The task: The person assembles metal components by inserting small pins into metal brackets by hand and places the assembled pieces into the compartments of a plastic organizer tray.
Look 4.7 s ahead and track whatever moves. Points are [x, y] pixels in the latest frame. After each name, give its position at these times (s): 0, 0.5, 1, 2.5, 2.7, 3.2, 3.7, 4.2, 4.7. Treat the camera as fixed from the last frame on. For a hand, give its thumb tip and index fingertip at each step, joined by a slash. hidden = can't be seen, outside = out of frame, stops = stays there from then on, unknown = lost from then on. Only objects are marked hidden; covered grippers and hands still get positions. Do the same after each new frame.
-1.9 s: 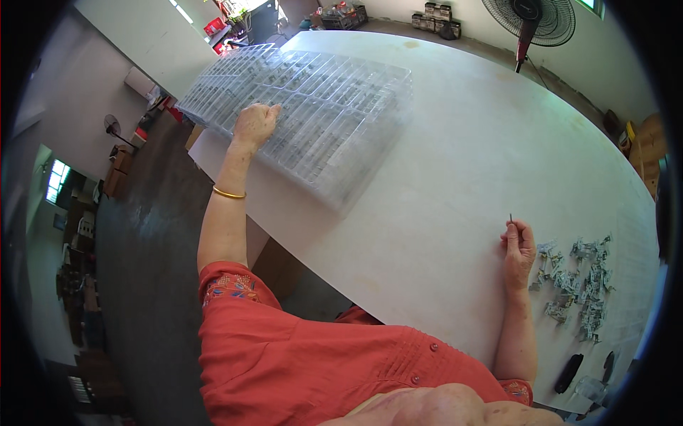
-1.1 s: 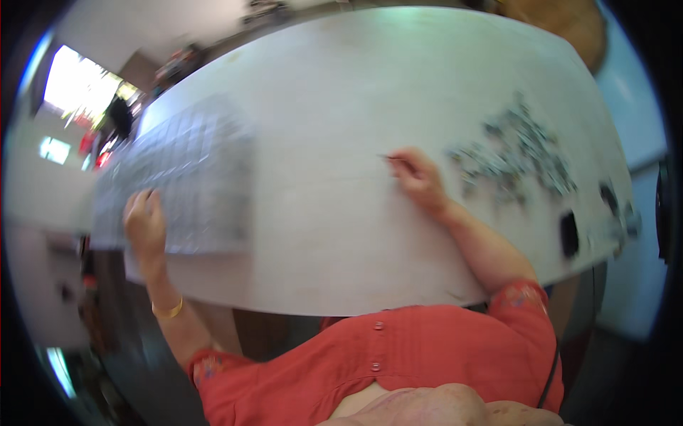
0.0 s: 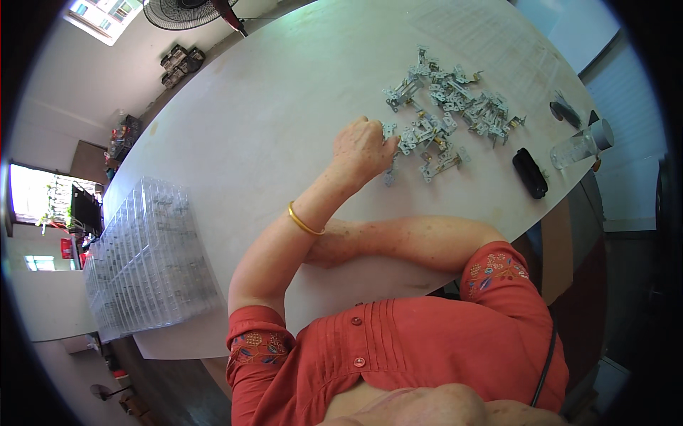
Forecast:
thin dark metal pin: hidden hidden [291, 253] [293, 179] [294, 181] [291, 185] [296, 182] [294, 177] [294, 183]
gray metal bracket with brass fitting: [390, 134] [387, 128] [263, 154] [264, 204] [264, 203] [270, 199] [282, 202] [258, 205] [262, 206]
left hand: [394, 139]/[376, 141] [389, 134]/[373, 140] [263, 154]/[274, 162] [275, 192]/[289, 199] [276, 193]/[289, 200] [283, 197]/[288, 201] [296, 203]/[293, 204] [266, 193]/[282, 199] [271, 195]/[285, 200]
right hand: [300, 259]/[286, 264] [304, 260]/[292, 262] [303, 249]/[299, 250] [303, 183]/[301, 185] [302, 187]/[301, 188] [302, 190]/[298, 181] [302, 188]/[302, 184] stops

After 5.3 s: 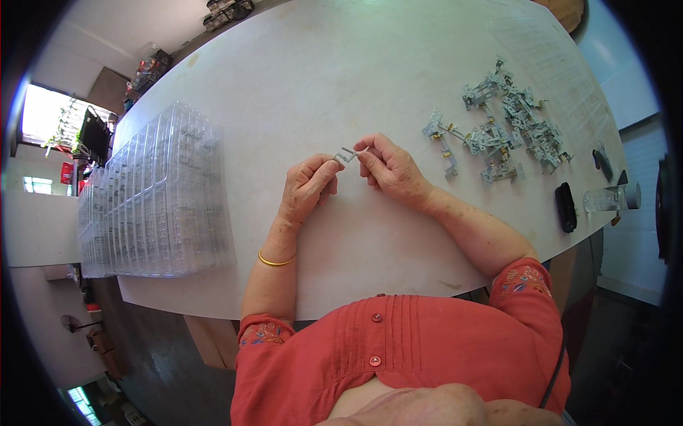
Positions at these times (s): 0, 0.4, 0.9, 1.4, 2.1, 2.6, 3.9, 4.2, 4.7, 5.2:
thin dark metal pin: [349, 151] [347, 152] [365, 142] [358, 144] [360, 140] [346, 157] [348, 161] [361, 150] [351, 150] [349, 150]
gray metal bracket with brass fitting: [335, 161] [344, 163] [335, 168] [334, 165] [324, 155] [334, 155] [338, 160] [351, 168] [334, 156] [347, 162]
left hand: [332, 161]/[341, 170] [337, 166]/[344, 175] [336, 164]/[344, 177] [322, 156]/[344, 164] [320, 154]/[331, 159] [330, 158]/[335, 164] [344, 162]/[337, 168] [351, 170]/[344, 172] [329, 154]/[337, 167] [343, 167]/[343, 171]

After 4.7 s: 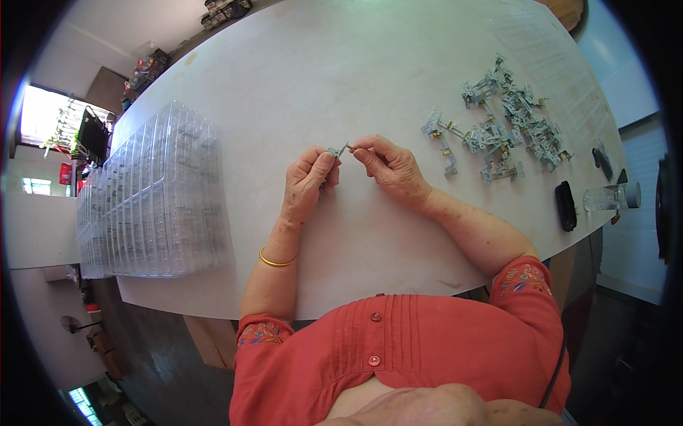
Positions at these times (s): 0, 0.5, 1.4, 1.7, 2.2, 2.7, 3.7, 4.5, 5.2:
thin dark metal pin: [350, 148] [349, 148] [350, 156] [362, 136] [353, 143] [346, 155] [350, 146] [359, 142] [366, 134]
gray metal bracket with brass fitting: [333, 154] [346, 161] [336, 168] [344, 159] [331, 144] [340, 150] [327, 141] [330, 141] [291, 155]
left hand: [328, 153]/[336, 166] [343, 166]/[343, 170] [348, 168]/[340, 165] [340, 165]/[341, 160] [334, 156]/[328, 151] [342, 159]/[335, 146] [326, 152]/[317, 156] [327, 153]/[317, 153] [294, 168]/[281, 168]
right hand: [357, 155]/[355, 150] [363, 157]/[353, 153] [358, 157]/[353, 154] [365, 145]/[359, 140] [361, 150]/[358, 145] [360, 159]/[359, 154] [360, 156]/[362, 156] [369, 149]/[369, 152] [373, 142]/[374, 146]

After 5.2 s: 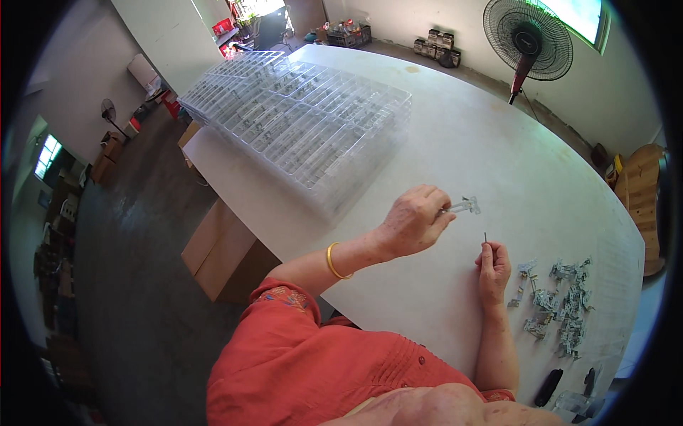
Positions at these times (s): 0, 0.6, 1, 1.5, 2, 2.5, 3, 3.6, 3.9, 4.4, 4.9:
thin dark metal pin: [486, 237] [483, 237] [481, 239] [483, 239] [484, 240] [486, 241] [472, 261] [492, 260] [489, 263] stops
gray metal bracket with brass fitting: [457, 208] [311, 81] [307, 78] [319, 84] hidden hidden hidden hidden hidden hidden hidden
left hand: [449, 217]/[444, 209] [312, 89]/[306, 92] [307, 82]/[297, 82] [312, 87]/[306, 83] [380, 104]/[374, 100] [472, 248]/[469, 246] [459, 253]/[461, 246] [495, 234]/[500, 227] [505, 263]/[525, 259] [512, 262]/[520, 258] [496, 270]/[492, 258]

